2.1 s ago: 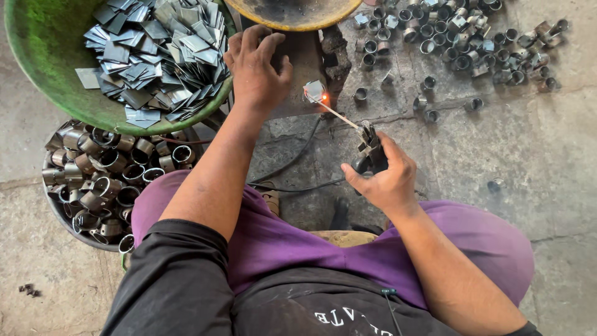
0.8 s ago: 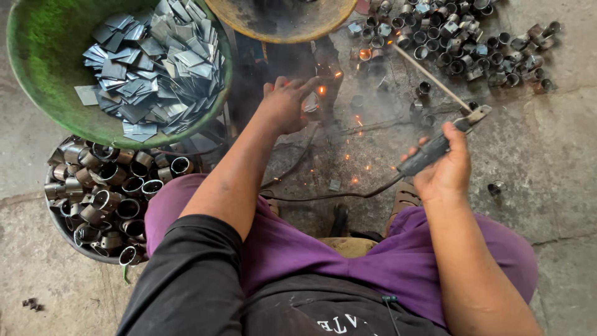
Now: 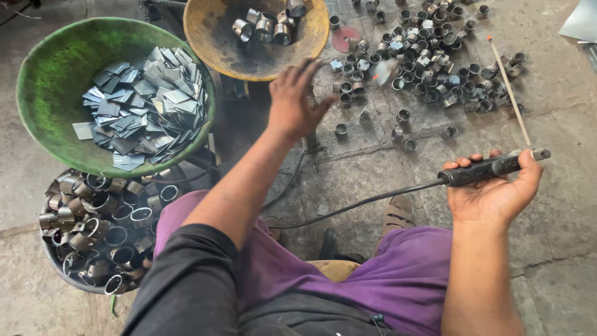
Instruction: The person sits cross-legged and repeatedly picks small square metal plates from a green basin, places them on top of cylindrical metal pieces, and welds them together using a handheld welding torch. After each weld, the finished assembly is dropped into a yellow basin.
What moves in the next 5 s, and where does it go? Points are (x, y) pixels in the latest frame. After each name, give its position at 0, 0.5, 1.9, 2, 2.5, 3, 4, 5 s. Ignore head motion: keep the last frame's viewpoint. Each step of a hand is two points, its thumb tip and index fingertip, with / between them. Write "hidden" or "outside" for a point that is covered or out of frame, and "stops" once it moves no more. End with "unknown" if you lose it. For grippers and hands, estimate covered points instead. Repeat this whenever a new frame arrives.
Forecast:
welding electrode holder with rod: (490, 168) (465, 168) (442, 158) (440, 159) (426, 167) (405, 162) (386, 163) (375, 166)
short steel cylinder: (282, 34) (297, 31) (281, 204) (281, 214) (280, 192) (282, 142) (283, 143) (276, 143)
left hand: (332, 101)/(317, 68) (288, 18)/(295, 27) (274, 198)/(266, 181) (272, 207)/(267, 187) (269, 186)/(269, 153) (276, 134)/(276, 127) (183, 119)/(173, 112) (283, 152)/(273, 128)
right hand: (530, 155)/(495, 154) (492, 151)/(470, 152) (467, 147)/(447, 143) (466, 151)/(445, 148) (444, 151)/(435, 152) (412, 146)/(406, 148) (383, 153)/(388, 149) (355, 166)/(373, 156)

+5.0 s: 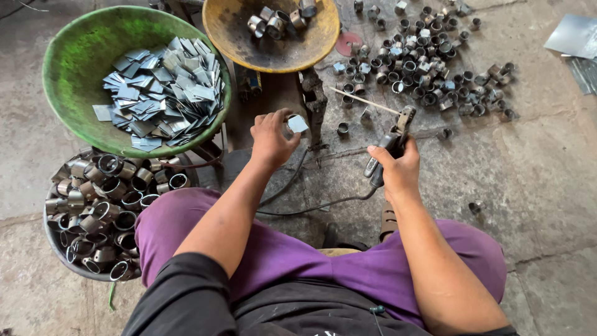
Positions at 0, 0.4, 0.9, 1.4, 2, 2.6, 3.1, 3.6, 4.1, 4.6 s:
welding electrode holder with rod: (390, 148) (390, 148) (383, 149) (370, 155) (366, 155) (364, 154) (363, 154) (364, 152) (350, 158) (345, 159)
left hand: (299, 136)/(291, 113) (298, 134)/(290, 109) (298, 134)/(287, 106) (298, 132)/(285, 106) (299, 131)/(291, 124) (299, 135)/(291, 125) (298, 134)/(291, 125) (297, 137)/(283, 122) (261, 106)/(258, 91) (265, 100)/(259, 85)
right hand: (372, 148)/(388, 140) (367, 158)/(386, 148) (361, 161)/(384, 142) (346, 167)/(369, 143) (341, 170)/(363, 146) (340, 169)/(361, 146) (339, 169)/(360, 146) (344, 165)/(360, 145) (326, 173)/(345, 149) (326, 175)/(340, 156)

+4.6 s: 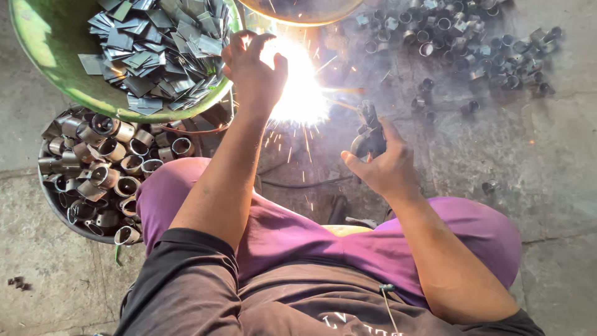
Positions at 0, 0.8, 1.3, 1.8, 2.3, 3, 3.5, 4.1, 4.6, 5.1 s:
welding electrode holder with rod: (369, 136) (397, 137) (460, 146) (495, 146) (491, 145) (479, 153) (474, 148) (444, 132) (422, 141) (413, 146)
short steel cylinder: (313, 88) (312, 90) (321, 90) (381, 83) hidden hidden hidden hidden hidden hidden
small square metal plate: (314, 85) (314, 86) (322, 86) (385, 79) hidden hidden hidden hidden hidden hidden
short steel cylinder: hidden hidden hidden outside outside outside outside (329, 79) (309, 107) (304, 114)
left hand: (280, 56)/(274, 37) (304, 106)/(312, 62) (324, 102)/(326, 64) (360, 102)/(368, 69) outside outside outside (318, 92)/(318, 79) (300, 120)/(308, 116) (230, 79)/(216, 61)
right hand: (346, 152)/(364, 131) (366, 142)/(393, 121) (444, 137)/(468, 121) (509, 131)/(515, 117) (509, 129)/(510, 122) (495, 136)/(496, 129) (486, 132)/(489, 124) (430, 121)/(443, 120) (398, 133)/(417, 134) (391, 140)/(411, 140)

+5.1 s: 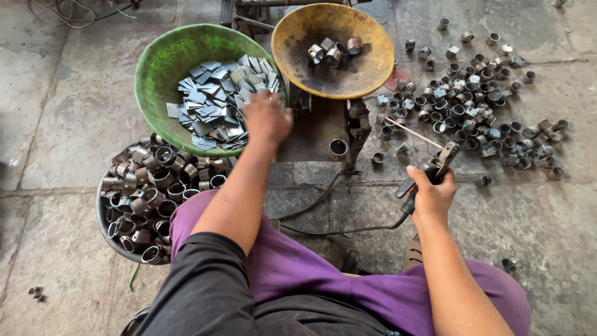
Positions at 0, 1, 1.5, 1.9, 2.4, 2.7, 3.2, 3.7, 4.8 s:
small square metal plate: hidden (267, 103) (344, 139) stops
left hand: (288, 112)/(280, 99) (271, 111)/(263, 100) (343, 149)/(342, 132) (339, 154)/(340, 137) (340, 152)/(335, 131) (341, 153)/(343, 129) (337, 153)/(349, 121) (338, 156)/(348, 117) (336, 155)/(345, 115)

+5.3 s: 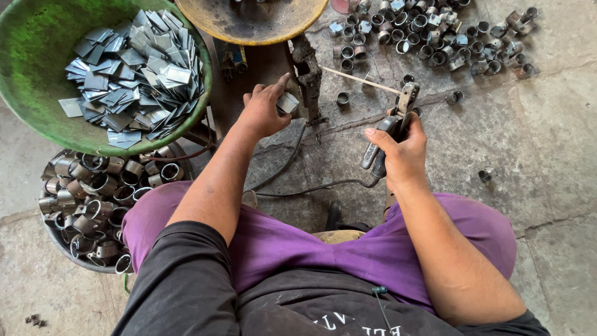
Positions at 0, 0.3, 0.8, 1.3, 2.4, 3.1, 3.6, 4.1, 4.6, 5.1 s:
welding electrode holder with rod: (389, 129) (389, 129) (371, 140) (365, 144) (360, 147) (358, 147) (366, 141) (342, 149) (338, 150) (342, 147)
left hand: (286, 121)/(286, 72) (289, 121)/(287, 73) (291, 123)/(284, 109) (287, 119)/(284, 113) (287, 120)/(283, 113) (286, 119)/(286, 108) (285, 115)/(278, 101) (239, 62)/(224, 50) (246, 65)/(231, 51) (246, 64)/(230, 49)
right hand: (370, 132)/(389, 114) (369, 133)/(387, 115) (345, 147)/(372, 131) (339, 155)/(364, 134) (337, 160)/(356, 137) (337, 158)/(355, 139) (342, 149)/(363, 133) (316, 161)/(338, 133) (317, 163)/(333, 137) (322, 156)/(340, 135)

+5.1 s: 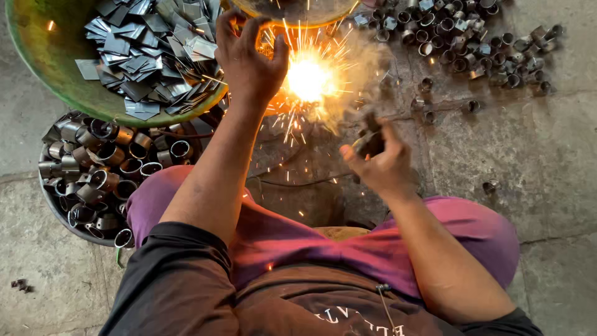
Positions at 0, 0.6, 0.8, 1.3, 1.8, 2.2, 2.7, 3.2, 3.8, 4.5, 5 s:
welding electrode holder with rod: (369, 140) (437, 131) (450, 136) (456, 142) (458, 141) (451, 143) (447, 143) (442, 145) (442, 142) (436, 144) (440, 140)
short steel cylinder: hidden (310, 97) (309, 101) (307, 92) (386, 68) hidden hidden hidden hidden hidden hidden
small square metal plate: hidden (311, 94) (311, 98) (309, 89) (388, 65) hidden hidden hidden hidden hidden hidden
left hand: (280, 40)/(266, 21) (304, 116)/(318, 75) (300, 105)/(319, 73) (308, 103)/(309, 60) (356, 85)/(361, 44) outside outside (319, 13)/(314, 3) (320, 14)/outside (316, 16)/(319, 9) outside
right hand: (347, 147)/(368, 127) (457, 108)/(444, 111) (467, 112)/(456, 115) (477, 121)/(468, 122) (474, 122)/(465, 126) (465, 126)/(458, 126) (457, 126)/(457, 124) (452, 128)/(451, 128) (449, 126)/(450, 124) (442, 129)/(446, 125) (445, 125)/(451, 121)

